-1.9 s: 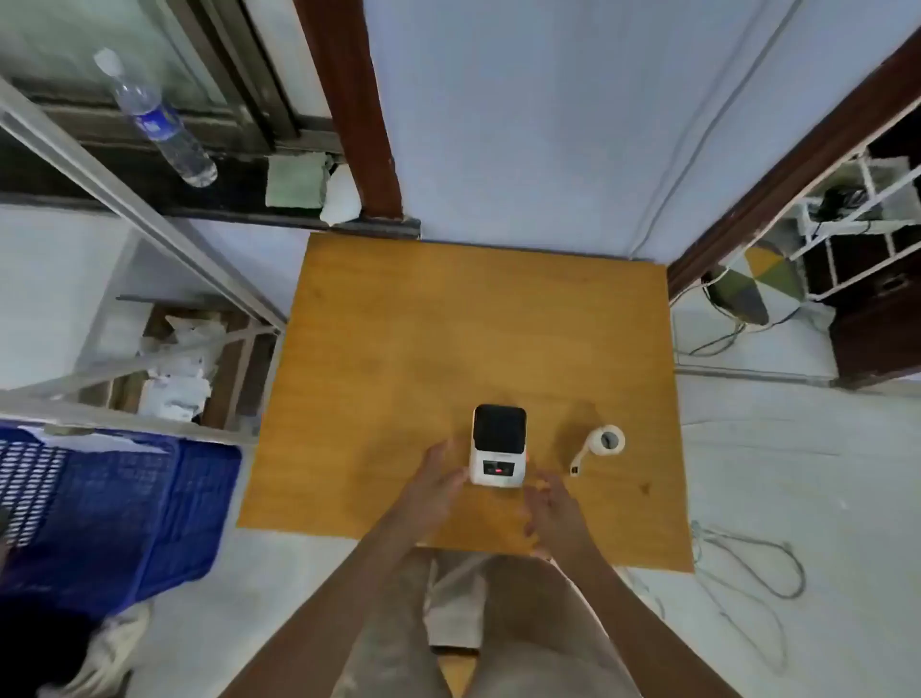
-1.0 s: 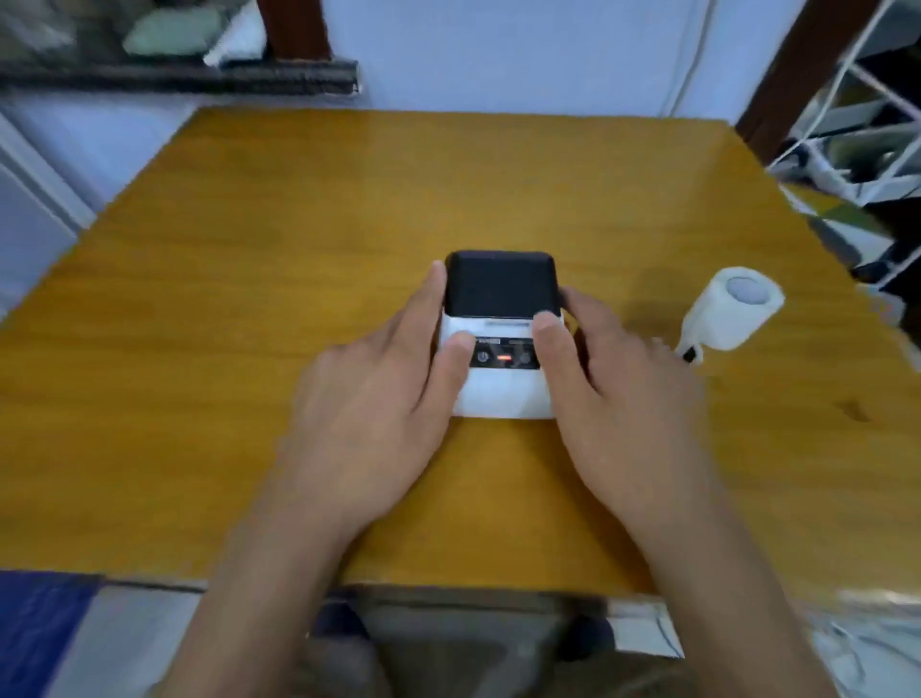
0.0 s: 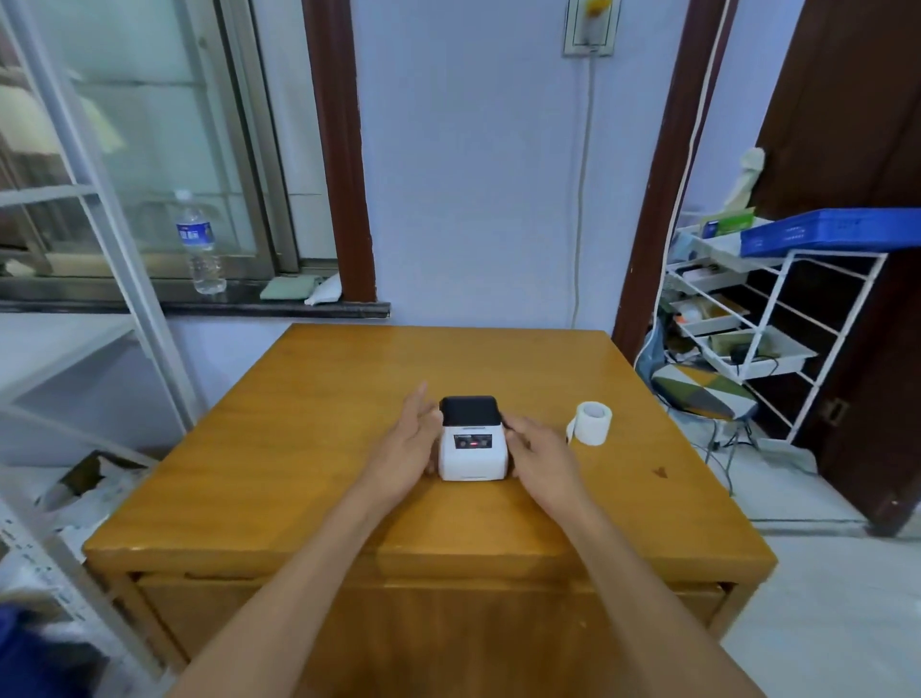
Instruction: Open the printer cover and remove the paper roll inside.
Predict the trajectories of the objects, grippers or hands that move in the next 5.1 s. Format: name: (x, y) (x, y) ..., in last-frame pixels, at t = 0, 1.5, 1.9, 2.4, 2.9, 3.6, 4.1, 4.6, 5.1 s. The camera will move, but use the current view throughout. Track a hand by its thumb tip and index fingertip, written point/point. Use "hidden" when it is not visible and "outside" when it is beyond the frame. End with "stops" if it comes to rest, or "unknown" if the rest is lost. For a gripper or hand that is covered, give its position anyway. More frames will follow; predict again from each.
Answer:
left hand: (438, 406)/(432, 383) (457, 426)/(468, 404) (454, 425)/(466, 403) (456, 427)/(463, 397) (458, 428)/(452, 381) (461, 428)/(445, 380) (462, 429)/(431, 416) (459, 428)/(429, 421) (458, 426)/(460, 420)
right hand: (512, 430)/(495, 410) (515, 443)/(478, 395) (516, 448)/(483, 394) (497, 423)/(495, 390) (497, 398)/(493, 387) (495, 381)/(489, 395) (489, 365)/(490, 388) (491, 375)/(492, 385) (493, 386)/(487, 389)

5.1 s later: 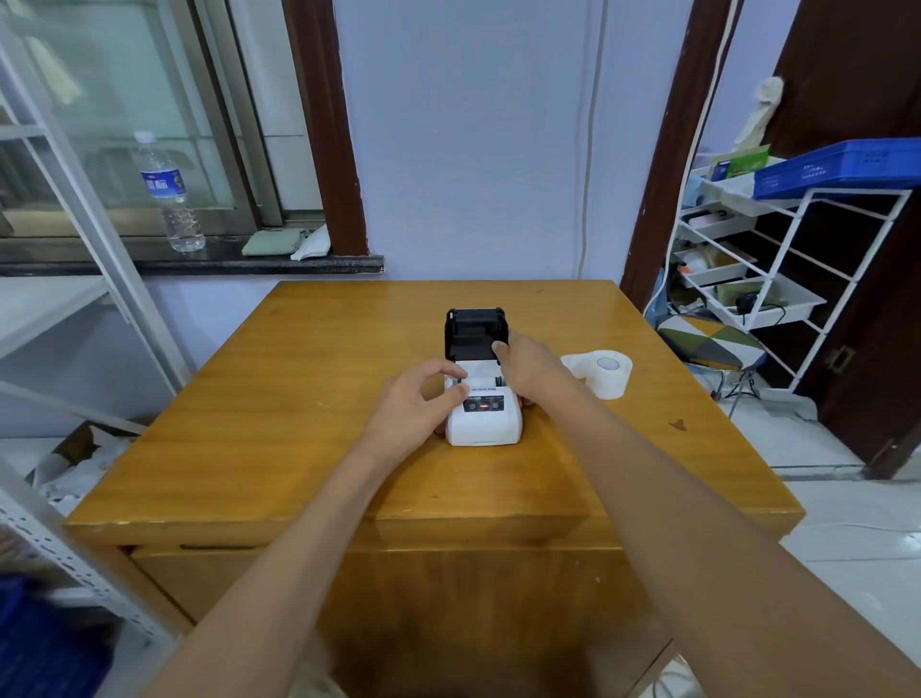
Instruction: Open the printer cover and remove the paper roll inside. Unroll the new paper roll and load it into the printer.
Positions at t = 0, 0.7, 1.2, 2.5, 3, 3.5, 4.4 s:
small thin white paper roll: (481, 381) (481, 381) (471, 379) (524, 342) (555, 394) (551, 396) (547, 394)
left hand: (463, 383)/(465, 376) (469, 385)/(453, 386) (470, 385)/(453, 385) (467, 385)/(466, 381) (469, 382)/(465, 349) (474, 384)/(458, 337) (473, 386)/(455, 339)
right hand: (498, 340)/(491, 344) (497, 345)/(508, 358) (476, 374)/(473, 375) (533, 346)/(528, 346) (553, 388)/(545, 394) (541, 402)/(556, 387) (528, 406)/(539, 357)

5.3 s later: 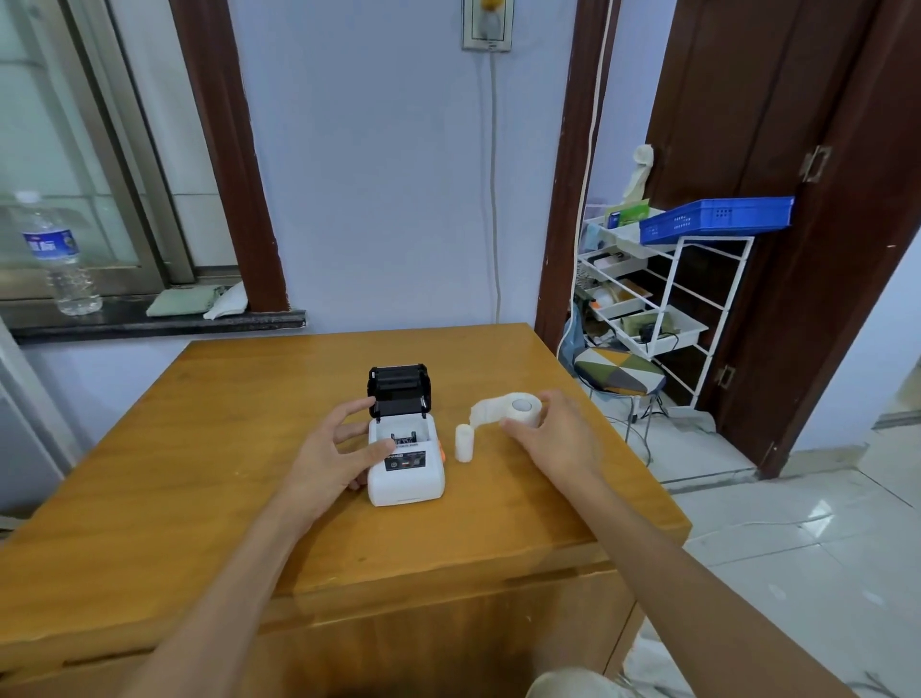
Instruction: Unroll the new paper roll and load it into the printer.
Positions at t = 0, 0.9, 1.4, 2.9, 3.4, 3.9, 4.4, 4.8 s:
large white paper roll with loose end: (521, 412) (444, 489) (439, 513) (447, 485) (423, 501) (468, 540) (466, 567) (496, 517)
left hand: (395, 438)/(377, 396) (403, 415)/(414, 450) (447, 506)/(443, 512) (457, 476)/(440, 476) (426, 485)/(406, 486) (470, 545)/(449, 487) (515, 599)/(458, 430) (515, 562)/(475, 469)
right hand: (503, 416)/(537, 396) (431, 512)/(426, 472) (429, 541)/(425, 490) (446, 617)/(474, 544) (492, 535)/(499, 539) (565, 481)/(572, 486) (447, 548)/(465, 500) (495, 501)/(474, 498)

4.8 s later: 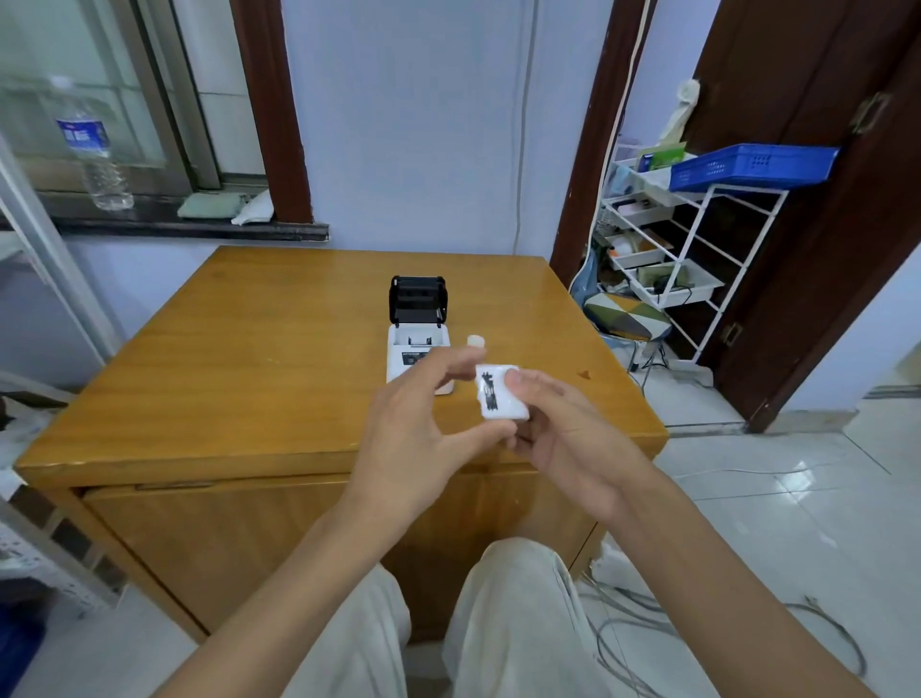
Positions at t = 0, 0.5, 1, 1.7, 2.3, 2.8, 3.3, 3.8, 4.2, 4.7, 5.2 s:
large white paper roll with loose end: (501, 391) (486, 395) (457, 367) (418, 318) (418, 338) (418, 339) (416, 336) (416, 336) stops
left hand: (514, 426)/(487, 351) (476, 410)/(458, 378) (448, 385)/(421, 343) (402, 350)/(410, 340) (405, 354)/(401, 350) (405, 354)/(401, 347) (409, 357)/(397, 311) (418, 365)/(398, 303) (416, 362)/(404, 342) (417, 358)/(409, 337) (417, 359)/(411, 339)
right hand: (501, 378)/(483, 382) (460, 405)/(473, 381) (451, 377)/(465, 378) (420, 324)/(423, 312) (420, 336)/(421, 324) (420, 330)/(420, 327) (429, 319)/(425, 322) (429, 316)/(427, 314) (433, 313)/(429, 320) (431, 336)/(429, 342) (434, 342)/(429, 345)

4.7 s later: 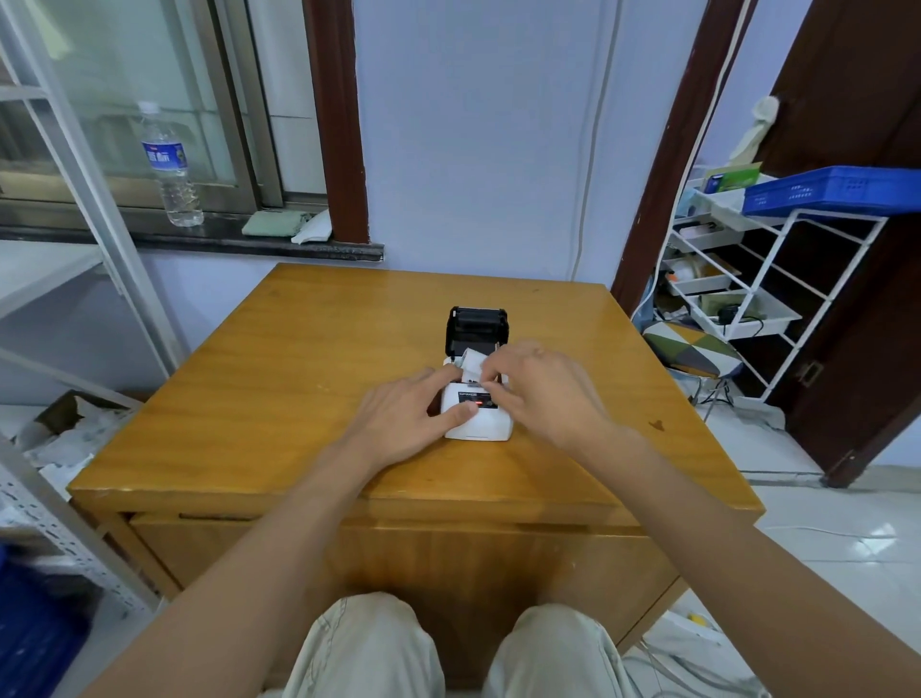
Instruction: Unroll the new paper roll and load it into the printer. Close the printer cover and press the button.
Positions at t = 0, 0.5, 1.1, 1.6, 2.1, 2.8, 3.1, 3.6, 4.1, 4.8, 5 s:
left hand: (474, 399)/(464, 372) (474, 400)/(467, 375) (473, 400)/(465, 377) (471, 402)/(454, 378) (473, 402)/(455, 378) (473, 404)/(460, 363) (472, 402)/(465, 364) (473, 405)/(459, 394) (474, 408)/(458, 393) (471, 408)/(441, 352) (473, 407)/(445, 351)
right hand: (490, 376)/(487, 381) (493, 383)/(487, 385) (468, 365)/(463, 345) (463, 373)/(455, 367) (496, 361)/(473, 356) (510, 371)/(489, 373) (507, 379)/(485, 378) (496, 319)/(484, 315) (487, 344)/(487, 352) (478, 371)/(461, 349) (477, 371)/(461, 350)

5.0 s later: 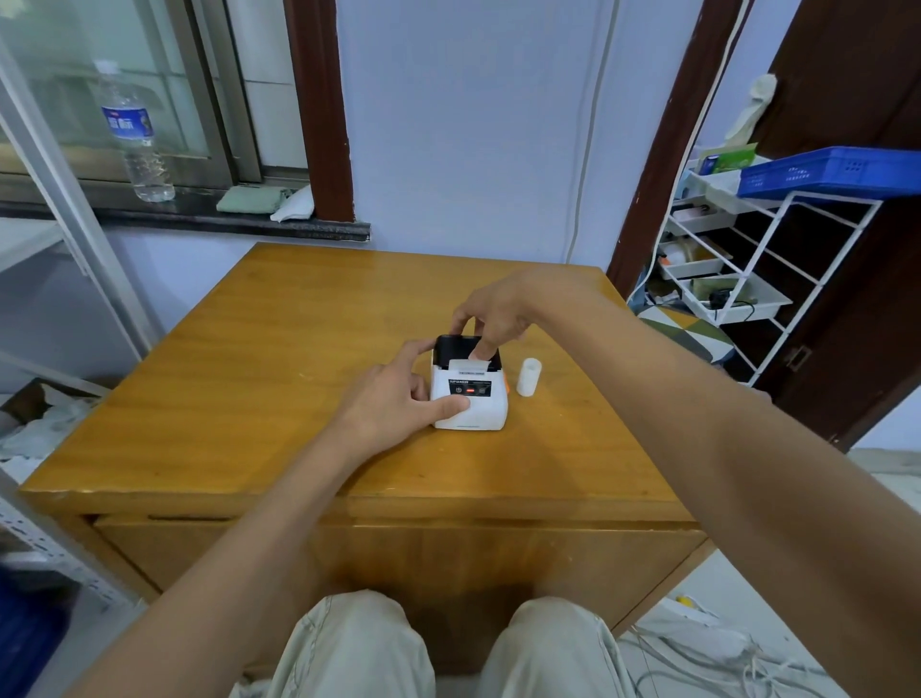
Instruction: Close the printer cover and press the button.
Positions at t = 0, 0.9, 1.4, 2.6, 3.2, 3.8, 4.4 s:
left hand: (467, 398)/(437, 338) (466, 396)/(437, 343) (467, 395)/(439, 347) (450, 375)/(428, 368) stops
right hand: (471, 359)/(453, 337) (469, 363)/(460, 345) (467, 366)/(463, 348) (496, 388)/(500, 365) (493, 379)/(499, 366) (488, 381)/(477, 360) (491, 375)/(493, 351)

